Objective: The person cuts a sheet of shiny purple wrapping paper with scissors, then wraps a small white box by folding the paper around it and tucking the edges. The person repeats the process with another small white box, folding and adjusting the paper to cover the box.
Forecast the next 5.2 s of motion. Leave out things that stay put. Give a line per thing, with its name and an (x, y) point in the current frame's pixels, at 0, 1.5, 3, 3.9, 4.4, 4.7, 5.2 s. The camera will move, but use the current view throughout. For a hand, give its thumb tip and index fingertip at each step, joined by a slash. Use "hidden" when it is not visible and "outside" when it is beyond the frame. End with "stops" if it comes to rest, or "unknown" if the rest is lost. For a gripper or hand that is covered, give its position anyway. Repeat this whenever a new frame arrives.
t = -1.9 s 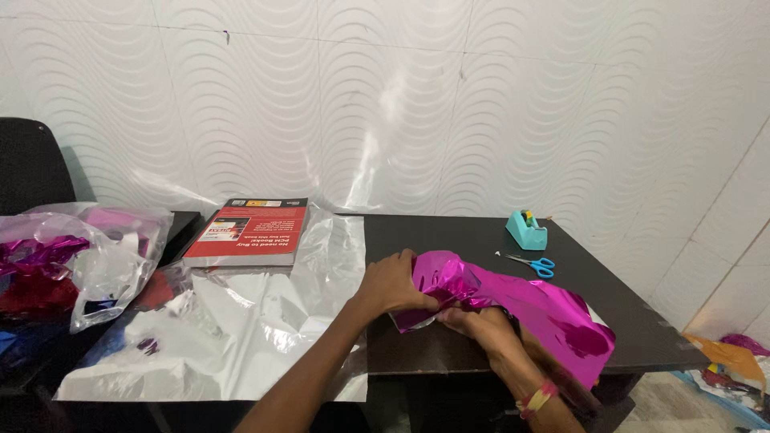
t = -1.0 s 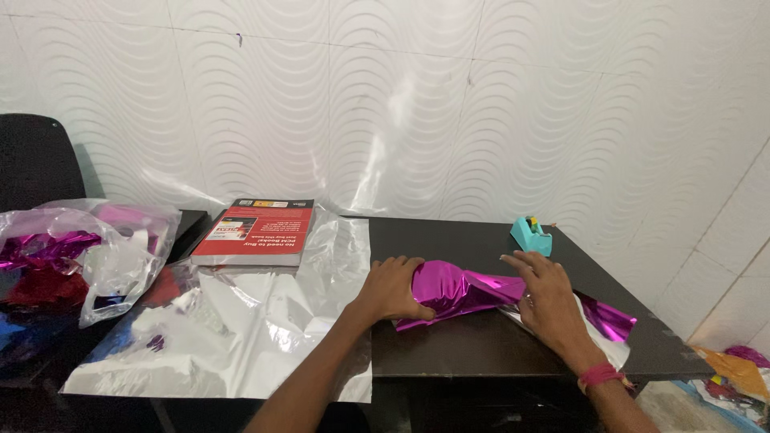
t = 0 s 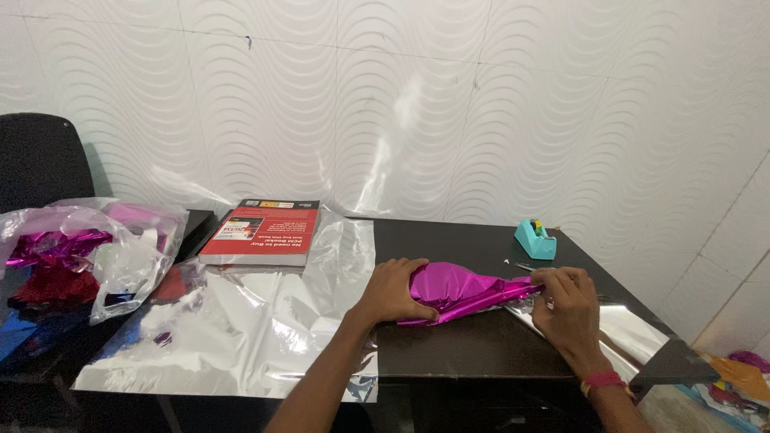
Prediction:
shiny purple and silver wrapping sheet: (499, 295) (536, 305) (530, 302) (530, 301) (533, 302) (533, 305) (539, 311)
left hand: (435, 323)/(424, 262) (418, 259)/(416, 241) (407, 289)/(391, 275) (409, 285)/(400, 263) (404, 284)/(398, 259) (401, 280)/(399, 265) (450, 323)/(438, 254)
right hand: (540, 291)/(533, 277) (465, 302)/(450, 284) (457, 309)/(453, 286) stops

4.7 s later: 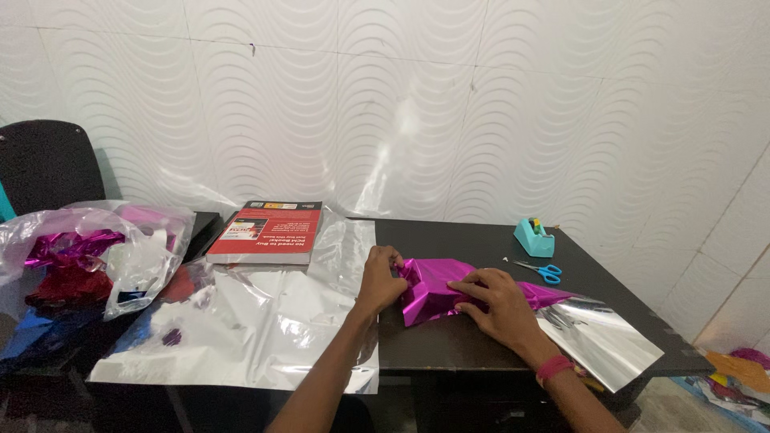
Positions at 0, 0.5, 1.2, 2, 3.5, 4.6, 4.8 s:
shiny purple and silver wrapping sheet: (532, 303) (538, 309) (512, 294) (511, 285) (533, 299) (523, 300) (523, 300)
small white box: hidden hidden hidden (436, 264) (430, 260) (415, 265) (415, 265)
left hand: (402, 279)/(399, 265) (449, 322)/(437, 254) (439, 315)/(431, 265) (426, 231)/(432, 259) (418, 222)/(416, 260) (374, 268)/(375, 263) (381, 269)/(379, 258)
right hand: (457, 309)/(452, 283) (458, 313)/(452, 284) (527, 318)/(522, 263) (531, 289)/(533, 262) (435, 280)/(461, 243) (436, 265)/(432, 247) (436, 266)/(432, 249)

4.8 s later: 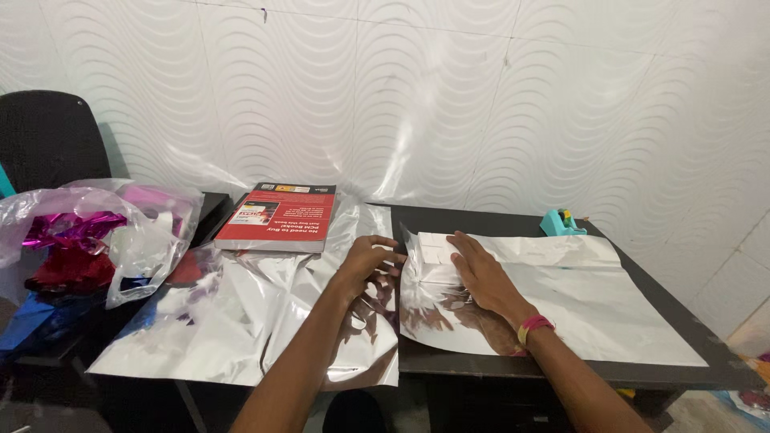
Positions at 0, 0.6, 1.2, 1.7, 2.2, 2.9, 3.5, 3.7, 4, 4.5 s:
shiny purple and silver wrapping sheet: hidden hidden hidden hidden hidden hidden (398, 262) (409, 321) (406, 327) (409, 318)
small white box: (439, 257) (438, 257) (438, 256) (445, 248) (445, 248) (445, 248) (445, 248) (445, 248) (445, 248) (474, 245)
left hand: (396, 257)/(394, 246) (411, 268)/(396, 246) (405, 262)/(400, 253) (406, 266)/(400, 255) (410, 268)/(402, 259) (395, 267)/(399, 265) (404, 260)/(400, 263) (400, 266)/(405, 259) (402, 272)/(415, 262) (396, 266)/(411, 249)
right hand: (455, 256)/(450, 238) (455, 254)/(450, 236) (456, 253)/(447, 239) (437, 261)/(444, 276) (423, 281)/(423, 294) (434, 273)/(432, 283) (449, 267)/(449, 280) (456, 260)/(463, 265) (419, 266)/(440, 229) (458, 257)/(474, 231)

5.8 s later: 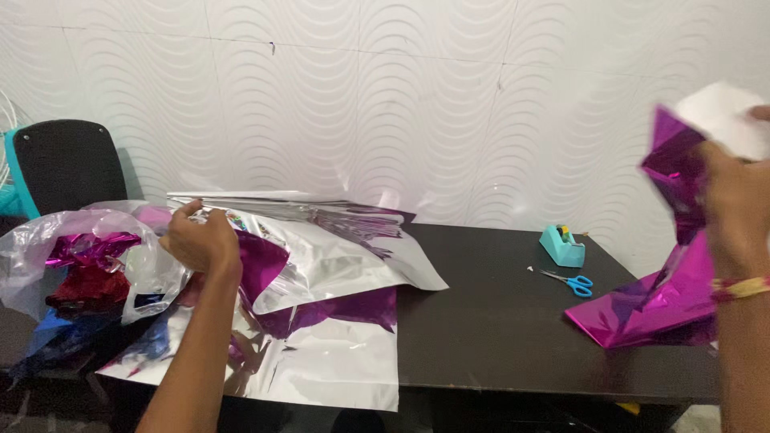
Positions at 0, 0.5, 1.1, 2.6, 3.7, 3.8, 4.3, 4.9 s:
shiny purple and silver wrapping sheet: hidden (548, 308) (525, 330) stops
shiny purple and silver wrapping sheet: (319, 255) (304, 258) (306, 302) (303, 305) (296, 317) (293, 323) (272, 342) (255, 325)
small white box: hidden (443, 261) (453, 278) stops
thick red book: (289, 233) (289, 233) (289, 233) (292, 231) (285, 115) (291, 127) (339, 216) (292, 224)
left hand: (215, 218)/(202, 207) (206, 230)/(188, 216) (233, 269)/(220, 279) (261, 234)/(234, 233) (226, 137)/(245, 149) (232, 146)/(250, 158) (280, 203)/(288, 217) (238, 216)/(245, 228)

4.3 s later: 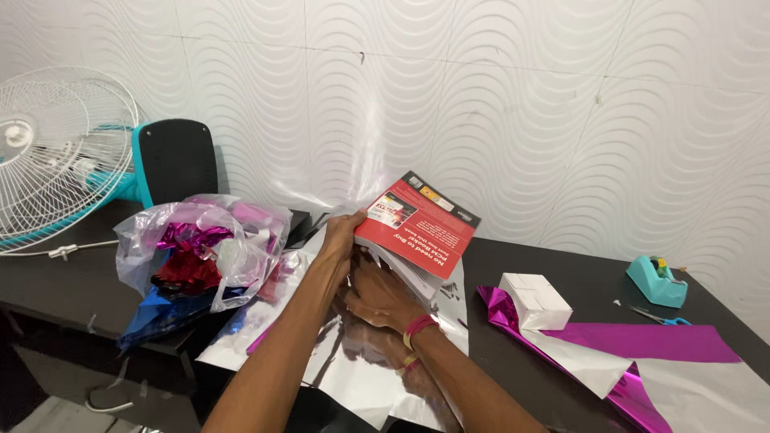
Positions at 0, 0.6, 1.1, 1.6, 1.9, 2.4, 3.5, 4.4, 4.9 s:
shiny purple and silver wrapping sheet: (638, 368) (638, 368) (638, 368) (711, 394) (707, 387) (698, 384) (644, 359) (619, 352) (707, 369)
shiny purple and silver wrapping sheet: (355, 343) (348, 327) stops
small white box: (535, 301) (535, 301) (535, 301) (535, 301) (535, 301) (572, 270) (669, 386) (687, 364) (576, 335)
thick red book: (419, 226) (370, 230) (366, 239) stops
left hand: (362, 209)/(368, 223) (321, 218)/(325, 230) (341, 223)/(325, 214) (505, 299)/(502, 285) (502, 317)/(508, 290) (493, 300)/(501, 283) (526, 330)/(527, 324) (484, 281)/(483, 267) (492, 276)/(485, 276)
right hand: (340, 296)/(348, 259) (387, 319)/(381, 302) (606, 289)/(600, 282) (669, 331)/(665, 310) (588, 324)/(582, 264) (572, 297)/(573, 249) (708, 431)/(624, 335) (702, 391)/(651, 322) (568, 363)/(557, 300)

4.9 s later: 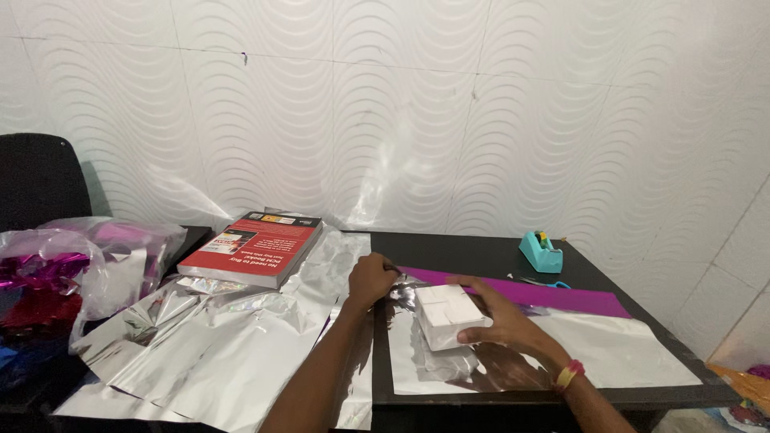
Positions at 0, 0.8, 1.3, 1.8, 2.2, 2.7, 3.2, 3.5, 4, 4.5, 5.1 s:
small white box: (449, 315) (445, 313) (446, 302) (441, 301) (442, 299) (445, 300) (443, 303) (443, 303) (444, 304) (441, 303) (456, 295)
left hand: (396, 269)/(390, 270) (396, 292)/(391, 295) (407, 293)/(387, 262) (404, 296)/(388, 271) (401, 293)/(395, 270) (420, 299)/(409, 271) (420, 305)/(419, 285) (421, 304)/(418, 284) (422, 304)/(422, 284) (414, 305)/(416, 295) (446, 309)/(462, 277)
right hand: (457, 342)/(449, 283) (448, 341)/(451, 287) (448, 328)/(449, 284) (444, 319)/(445, 280) (442, 313)/(447, 285) (443, 317)/(455, 277) (458, 304)/(446, 289) (461, 301)/(450, 284) (466, 296)/(456, 286) (468, 313)/(457, 283) (469, 311)/(468, 295)

